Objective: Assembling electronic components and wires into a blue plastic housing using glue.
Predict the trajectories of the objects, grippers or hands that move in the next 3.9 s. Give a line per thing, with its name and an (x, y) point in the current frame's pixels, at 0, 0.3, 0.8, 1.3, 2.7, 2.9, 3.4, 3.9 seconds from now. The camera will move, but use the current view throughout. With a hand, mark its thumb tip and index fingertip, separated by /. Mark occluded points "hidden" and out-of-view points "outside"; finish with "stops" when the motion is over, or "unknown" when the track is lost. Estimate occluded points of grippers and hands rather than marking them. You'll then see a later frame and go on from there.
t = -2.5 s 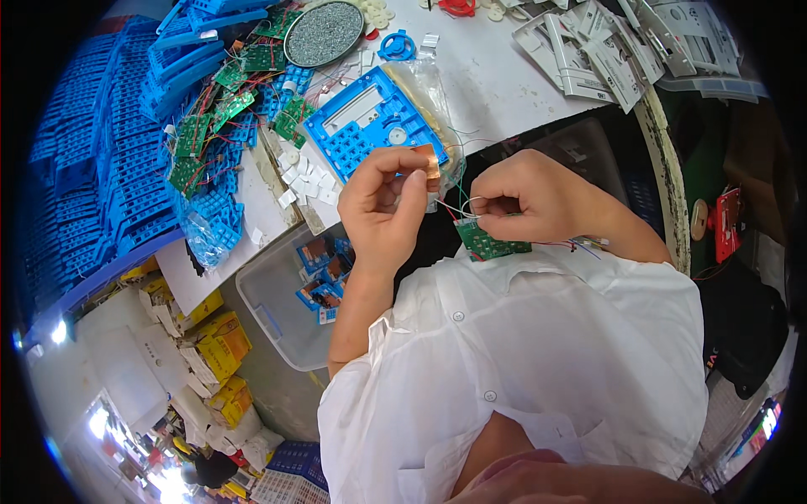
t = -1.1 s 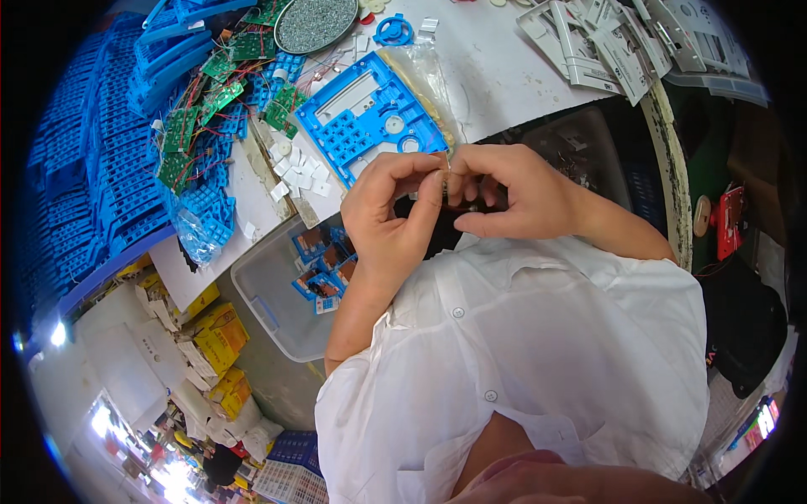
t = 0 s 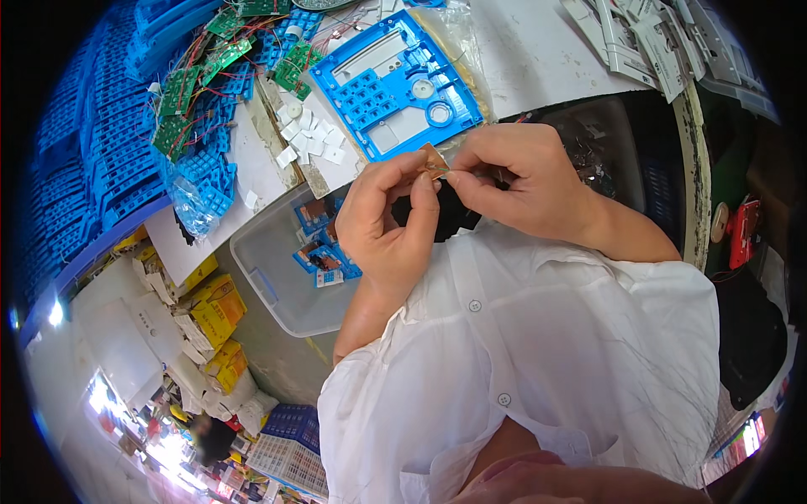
small copper plate with wires: (435, 163) (436, 162) (440, 162) (443, 166) (451, 173) (448, 173) (451, 179) (453, 180)
left hand: (423, 177)/(416, 154) (425, 176)/(419, 155) (425, 177)/(418, 156) (432, 178)/(426, 159) (441, 182)/(429, 155) (439, 179)/(419, 147) (432, 177)/(430, 165) (437, 176)/(435, 170)

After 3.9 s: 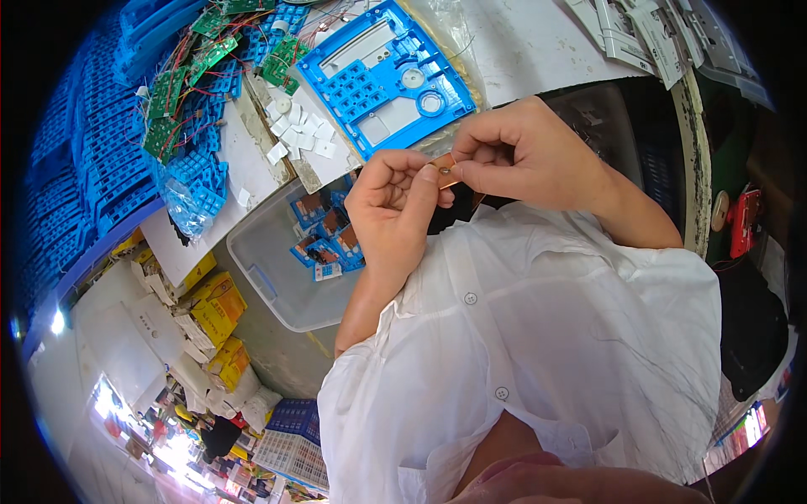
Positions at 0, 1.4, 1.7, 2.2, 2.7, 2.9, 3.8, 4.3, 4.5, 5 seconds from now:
small copper plate with wires: (445, 171) (443, 170) (445, 171) (453, 176) (441, 164) (439, 164) (441, 166) (444, 164) (445, 163) (445, 148)
left hand: (428, 168)/(427, 161) (429, 167)/(431, 184) (429, 166)/(434, 182) (432, 167)/(435, 180) (446, 173)/(448, 160) (445, 174)/(447, 159) (442, 181)/(447, 162) (447, 174)/(450, 162) (446, 176)/(452, 162) (436, 158)/(442, 149)
right hand: (464, 175)/(474, 175) (469, 187)/(485, 184) (468, 184)/(476, 182) (460, 169)/(471, 165) (458, 164)/(462, 166) (457, 165)/(460, 167) (456, 167)/(459, 167) (458, 162)/(461, 164) (458, 162)/(461, 164) (511, 145)/(490, 126)

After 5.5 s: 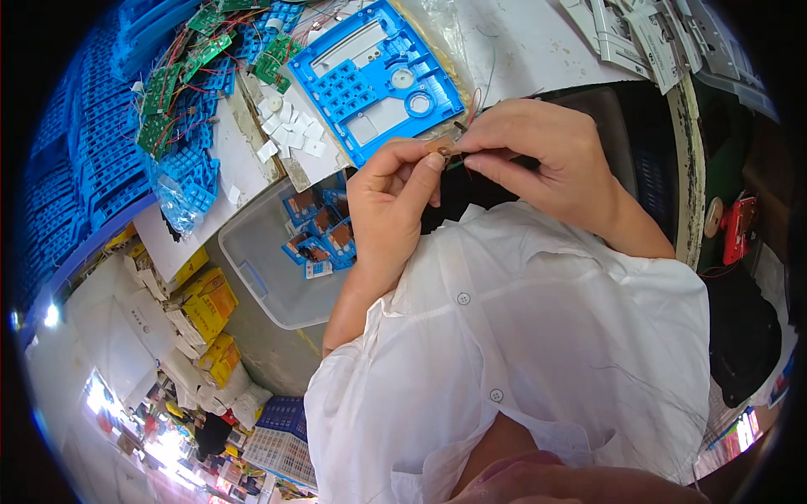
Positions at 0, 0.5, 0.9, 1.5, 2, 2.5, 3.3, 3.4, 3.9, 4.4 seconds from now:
small copper plate with wires: (441, 147) (444, 145) (479, 145) hidden hidden hidden hidden hidden hidden hidden
green and brown circuit board with wires: outside outside outside outside outside outside (175, 48) (207, 38) (356, 115) (364, 125)
left hand: (434, 157)/(438, 149) (439, 158)/(442, 150) (472, 163)/(472, 155) (510, 194)/(518, 171) (321, 144)/(315, 135) outside/(230, 9) (149, 69)/(148, 69) (168, 77)/(162, 73) (272, 157)/(288, 132) (357, 148)/(349, 130)
right hand: (477, 157)/(474, 143) (478, 155)/(477, 144) (502, 161)/(499, 144) (607, 162)/(611, 164) (571, 169)/(567, 156) (494, 143)/(474, 118) (500, 132)/(478, 109) (497, 132)/(472, 106) (396, 103)/(380, 96) (399, 66)/(364, 46)

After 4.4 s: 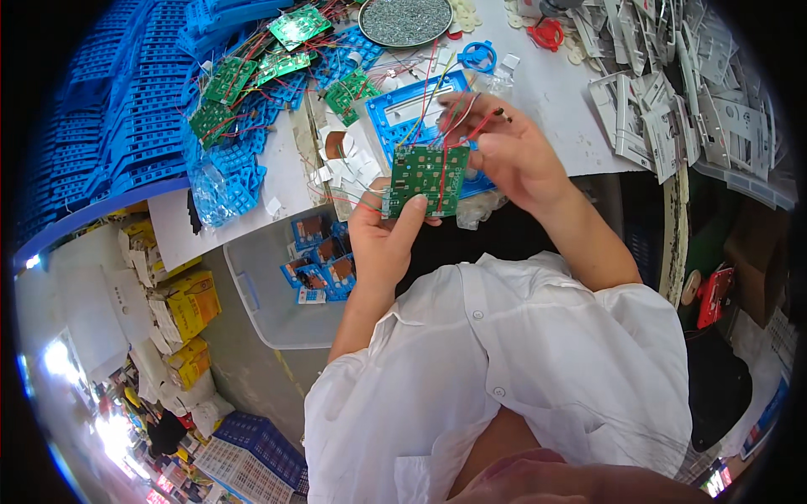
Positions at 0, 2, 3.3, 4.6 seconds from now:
green and brown circuit board with wires: (427, 180) (372, 175) (361, 180) (469, 230)
left hand: (419, 198)/(414, 181) (366, 189)/(377, 169) (346, 191)/(352, 156) (464, 248)/(459, 242)
right hand: (477, 144)/(448, 115) (465, 156)/(430, 148) (478, 165)/(455, 173) (481, 224)/(478, 207)

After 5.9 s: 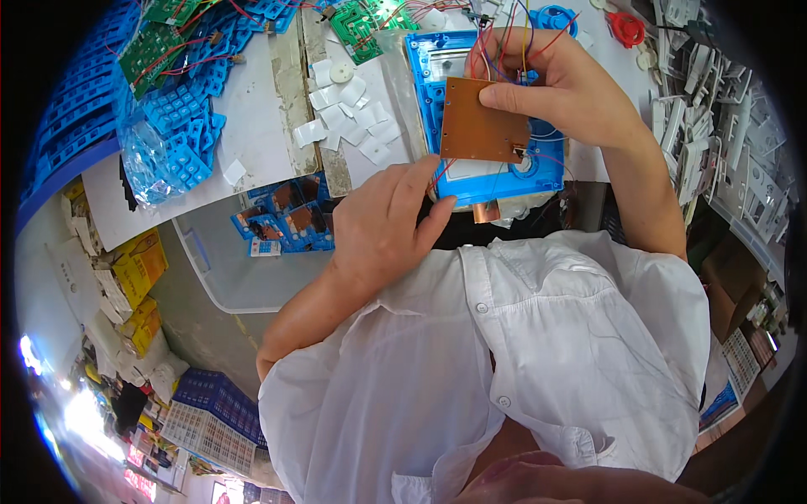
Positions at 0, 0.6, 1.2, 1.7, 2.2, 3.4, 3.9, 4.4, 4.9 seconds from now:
green and brown circuit board with wires: (484, 121) (479, 111) (474, 115) (462, 116) (461, 108) stops
gray electric screwdriver: hidden hidden hidden hidden hidden hidden (716, 54) (726, 93) (754, 210)
left hand: (441, 195)/(433, 157) (449, 204)/(455, 183) (439, 200)/(442, 176) (435, 187)/(441, 139) (450, 188)/(452, 144) (444, 163)/(459, 126) outside outside (549, 153)/(557, 141)
right hand: (484, 99)/(481, 84) (471, 86)/(469, 69) (469, 90)/(461, 69) (469, 97)/(446, 57) (515, 162)/(502, 135) unknown

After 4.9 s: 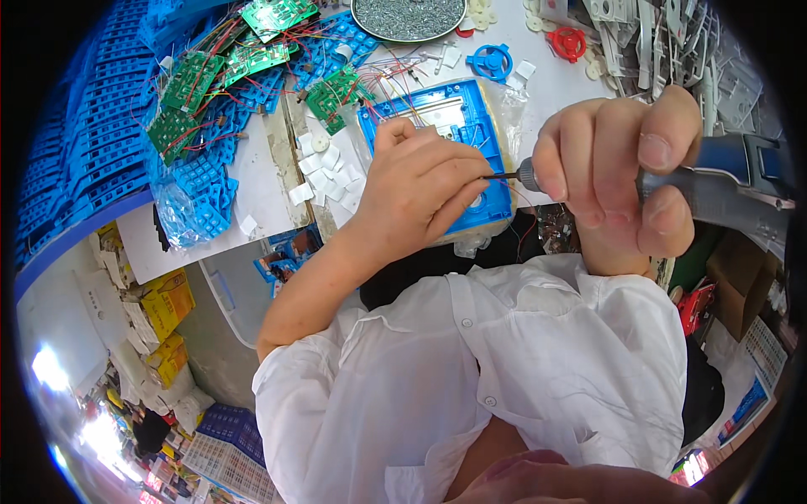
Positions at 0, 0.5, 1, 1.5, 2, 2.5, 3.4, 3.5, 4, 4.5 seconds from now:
gray electric screwdriver: (700, 184) (654, 105) (572, 172) (554, 219) (570, 202) (572, 124) (559, 121) (561, 121) (570, 143) (540, 145)
left hand: (481, 187)/(482, 175) (403, 7)/(384, 4) outside (405, 178)/(399, 174) (428, 193)/(426, 185) (413, 176)/(396, 188) (414, 175)/(414, 168) stops
right hand: (662, 240)/(644, 167) (636, 139)/(601, 70) (445, 219)/(434, 166) (405, 227)/(408, 205) (487, 241)/(458, 165) (466, 145)/(456, 111) (445, 151)/(436, 112) (441, 149)/(436, 112) (449, 160)/(450, 117) (475, 175)/(444, 127)

